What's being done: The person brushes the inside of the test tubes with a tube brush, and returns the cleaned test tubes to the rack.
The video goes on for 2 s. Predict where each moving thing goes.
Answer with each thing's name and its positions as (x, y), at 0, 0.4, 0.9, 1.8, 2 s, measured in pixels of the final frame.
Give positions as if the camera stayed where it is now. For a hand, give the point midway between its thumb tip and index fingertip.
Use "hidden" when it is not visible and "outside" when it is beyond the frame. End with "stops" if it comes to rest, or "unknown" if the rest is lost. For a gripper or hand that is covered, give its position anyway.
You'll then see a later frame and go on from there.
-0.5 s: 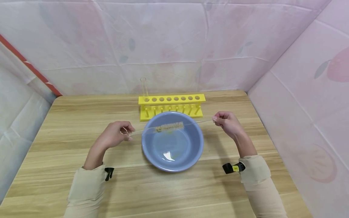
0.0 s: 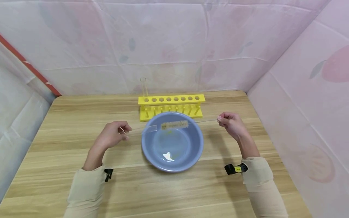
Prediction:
right hand: (226, 119) (223, 120) (222, 120) (220, 121) (218, 122)

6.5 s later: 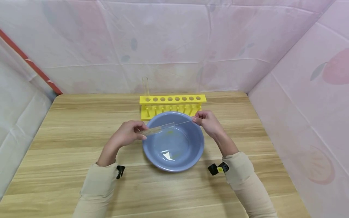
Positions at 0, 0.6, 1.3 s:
wire-handled tube brush: (166, 127) (170, 125) (174, 125)
left hand: (151, 136) (146, 136) (143, 136)
right hand: (200, 121) (205, 117) (211, 120)

